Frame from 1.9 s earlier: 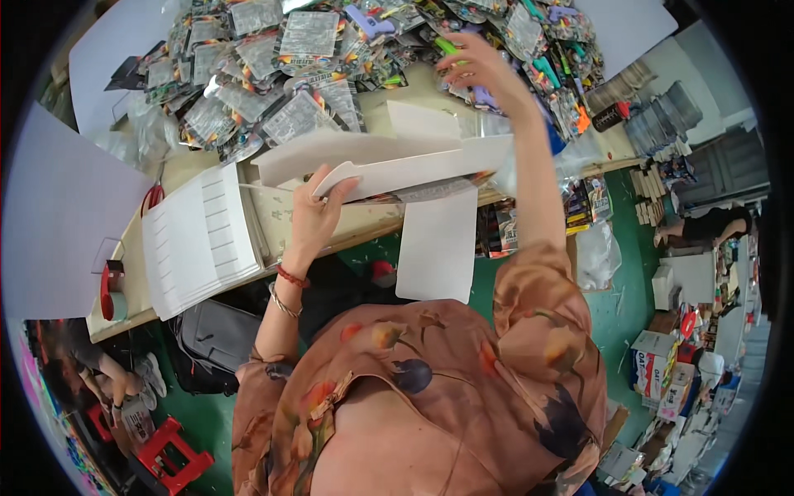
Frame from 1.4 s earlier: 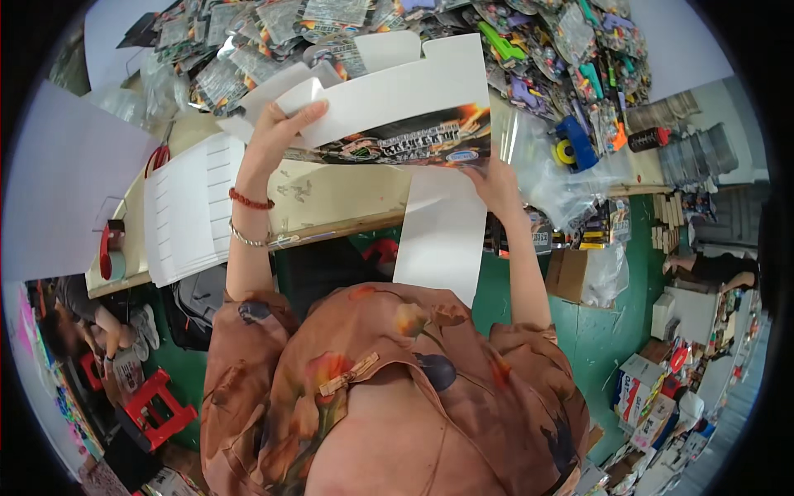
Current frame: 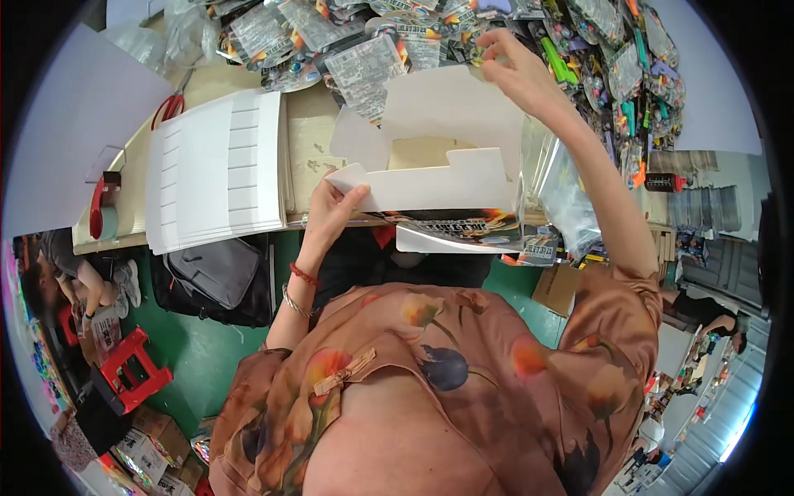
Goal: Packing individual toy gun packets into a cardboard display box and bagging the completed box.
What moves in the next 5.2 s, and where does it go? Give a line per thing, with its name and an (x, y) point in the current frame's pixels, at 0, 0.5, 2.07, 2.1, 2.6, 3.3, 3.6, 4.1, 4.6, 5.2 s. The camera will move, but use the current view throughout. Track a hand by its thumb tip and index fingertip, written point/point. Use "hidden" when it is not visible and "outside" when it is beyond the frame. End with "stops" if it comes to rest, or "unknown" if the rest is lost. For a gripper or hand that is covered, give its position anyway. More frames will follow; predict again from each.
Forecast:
cardboard display box: (434, 167) (428, 167) (449, 179) (451, 182) (446, 179) (439, 183) (443, 179) (451, 189) (448, 181) (425, 148)
left hand: (366, 186)/(356, 176) (366, 177)/(345, 157) (361, 146)/(375, 141) (360, 150)/(378, 144) (387, 151)/(386, 138) (393, 173)/(364, 146) (381, 166)/(362, 138) (404, 217)/(398, 179) (394, 199)/(389, 172) (342, 158)/(354, 132)
right hand: (479, 64)/(481, 43) (461, 212)/(479, 167) (502, 206)/(489, 184) (505, 210)/(492, 187) (499, 206)/(490, 185) (479, 183)/(473, 152) (460, 163)/(459, 97) (465, 180)/(445, 122) (453, 174)/(444, 118) (560, 62)/(542, 45)

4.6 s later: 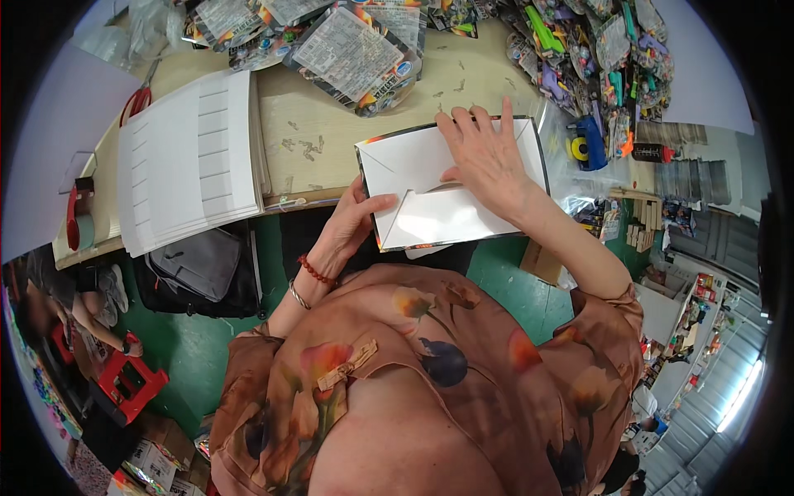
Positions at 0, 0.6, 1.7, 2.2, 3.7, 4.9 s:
cardboard display box: (449, 181) (426, 148) (413, 113) (404, 122) stops
yellow and purple toy gun packet bunch: (354, 60) (354, 60) (354, 60) (354, 60) (265, 201) (287, 181)
left hand: (395, 199)/(390, 172) (343, 157)/(355, 132) (406, 204)/(417, 185) (312, 203)/(313, 186) (240, 197)/(260, 188) (280, 197)/(246, 183)
right hand: (454, 174)/(446, 118) (562, 62)/(543, 45) (445, 149)/(453, 129) (457, 159)/(463, 142) (337, 192)/(321, 201) (340, 184)/(354, 156)

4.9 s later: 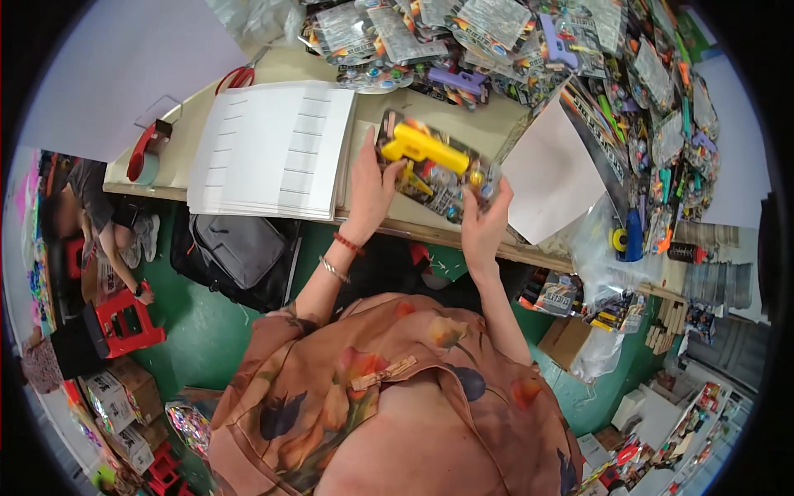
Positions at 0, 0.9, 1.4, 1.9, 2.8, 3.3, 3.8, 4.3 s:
white slotted cardboard insert: (273, 149) (276, 149) (277, 148) (304, 121) (313, 101) (307, 114) (382, 65) (334, 207)
white slotted cardboard sheets: hidden hidden hidden (263, 156) (292, 126) (269, 147) (294, 127) (294, 127)
yellow and purple toy gun packet bunch: (434, 165) (434, 135) stops
left hand: (400, 164)/(373, 131) (211, 180)/(196, 182) (199, 185)/(182, 173) (236, 180)/(170, 115) (190, 181)/(226, 125) (185, 174)/(183, 164) (307, 128)/(295, 116) (261, 215)/(262, 193)
right hand: (469, 193)/(495, 175) (327, 159)/(355, 157) (333, 155)/(357, 157) (342, 163)/(315, 134) (323, 164)/(320, 158) (341, 157)/(327, 140) (497, 130)/(492, 115) (407, 231)/(427, 179)

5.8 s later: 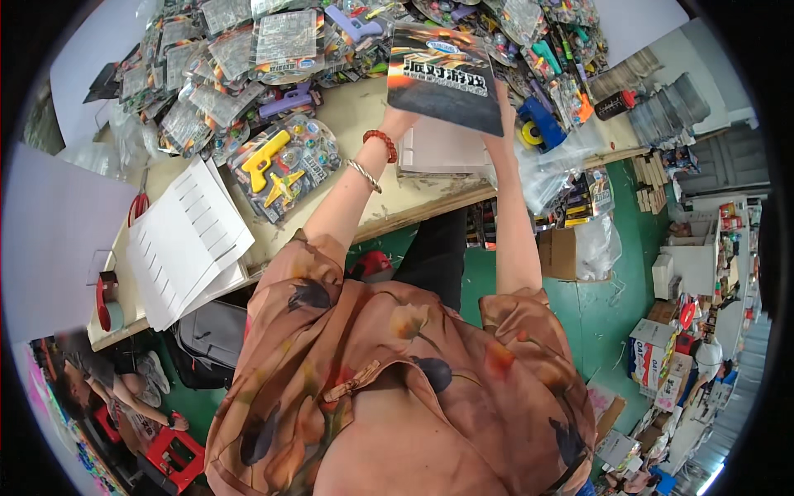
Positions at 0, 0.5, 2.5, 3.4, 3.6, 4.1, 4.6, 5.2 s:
cardboard display box: (444, 124) (434, 115) (397, 121) (396, 134) (401, 134) (409, 126) (406, 119) (397, 122)
white slotted cardboard insert: (440, 149) (433, 153) hidden (389, 143) (391, 143) (395, 145) (385, 148) (385, 148)
orange toy gun packet: (288, 46) (288, 46) (288, 46) (288, 46) (288, 46) (288, 46) (288, 46) (321, 81)
left hand: (427, 95)/(430, 85) (419, 116)/(417, 105) (413, 170)/(406, 138) (415, 192)/(404, 149) (415, 191)/(406, 149) (418, 191)/(408, 149) (379, 138)/(371, 132) (297, 38)/(268, 59)
right hand: (480, 102)/(491, 78) (467, 103)/(468, 95) (401, 131)/(409, 111) (431, 35)/(462, 17) (448, 16)/(443, 27) (427, 41)/(438, 43) (426, 32)/(436, 6) (406, 66)/(407, 40)

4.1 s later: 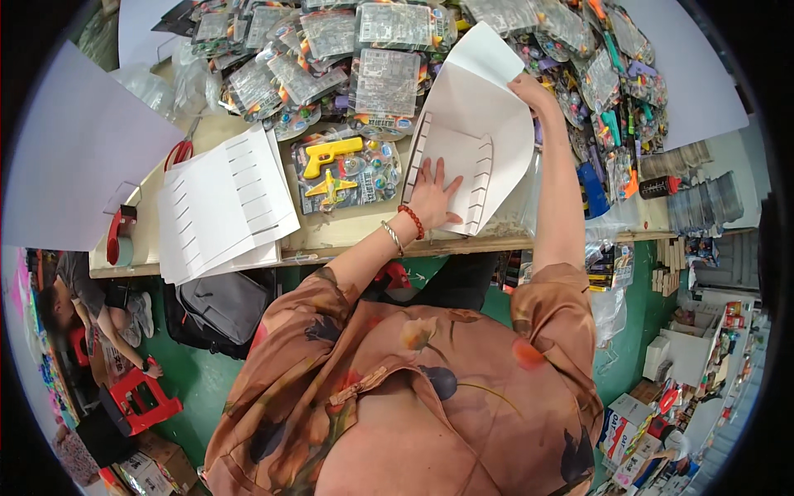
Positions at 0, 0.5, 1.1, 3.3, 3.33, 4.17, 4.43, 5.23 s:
orange toy gun packet: (386, 89) (386, 89) (394, 89) (331, 147) (332, 147) (499, 119) (491, 123) (496, 103)
left hand: (458, 220)/(458, 177) (440, 162)/(434, 155) (380, 37)/(344, 50) (306, 167)/(282, 138) (306, 167)/(283, 140) (473, 129)/(457, 112) (465, 137)/(443, 115) (469, 117)/(449, 102)
right hand: (502, 78)/(511, 82) (511, 73)/(528, 51) (483, 100)/(492, 76) (392, 154)/(390, 119) (390, 154)/(390, 117) (565, 120)/(571, 98) (553, 132)/(552, 110) (564, 108)/(558, 87)

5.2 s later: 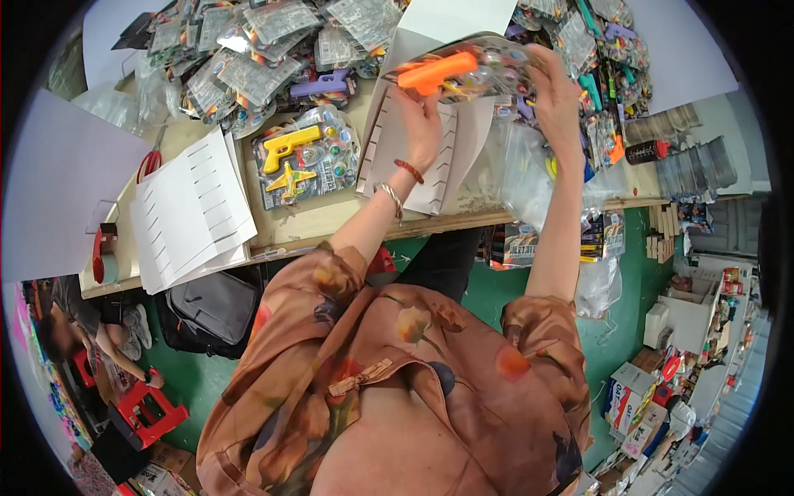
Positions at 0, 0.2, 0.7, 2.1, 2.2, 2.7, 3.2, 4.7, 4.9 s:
yellow and purple toy gun packet bunch: (306, 157) (306, 157) (306, 157) (306, 157) (306, 157) (302, 153) (290, 145) (367, 91) (447, 96)
orange toy gun packet: (462, 72) (457, 77) (443, 84) (422, 87) (424, 86) (409, 78) stops
left hand: (435, 90)/(413, 76) (437, 96)/(418, 82) (433, 102)/(411, 86) (435, 145)/(440, 135) (440, 175)/(452, 164) (292, 176)/(255, 159) (247, 165)/(249, 158) (363, 117)/(318, 101) (444, 118)/(414, 102)
right hand: (536, 71)/(527, 49) (530, 76)/(519, 55) (498, 82)/(468, 52) (461, 74)/(437, 52) (461, 79)/(438, 53) (335, 194)/(296, 157) (331, 150)/(300, 134) (437, 97)/(442, 27) (506, 99)/(497, 51)

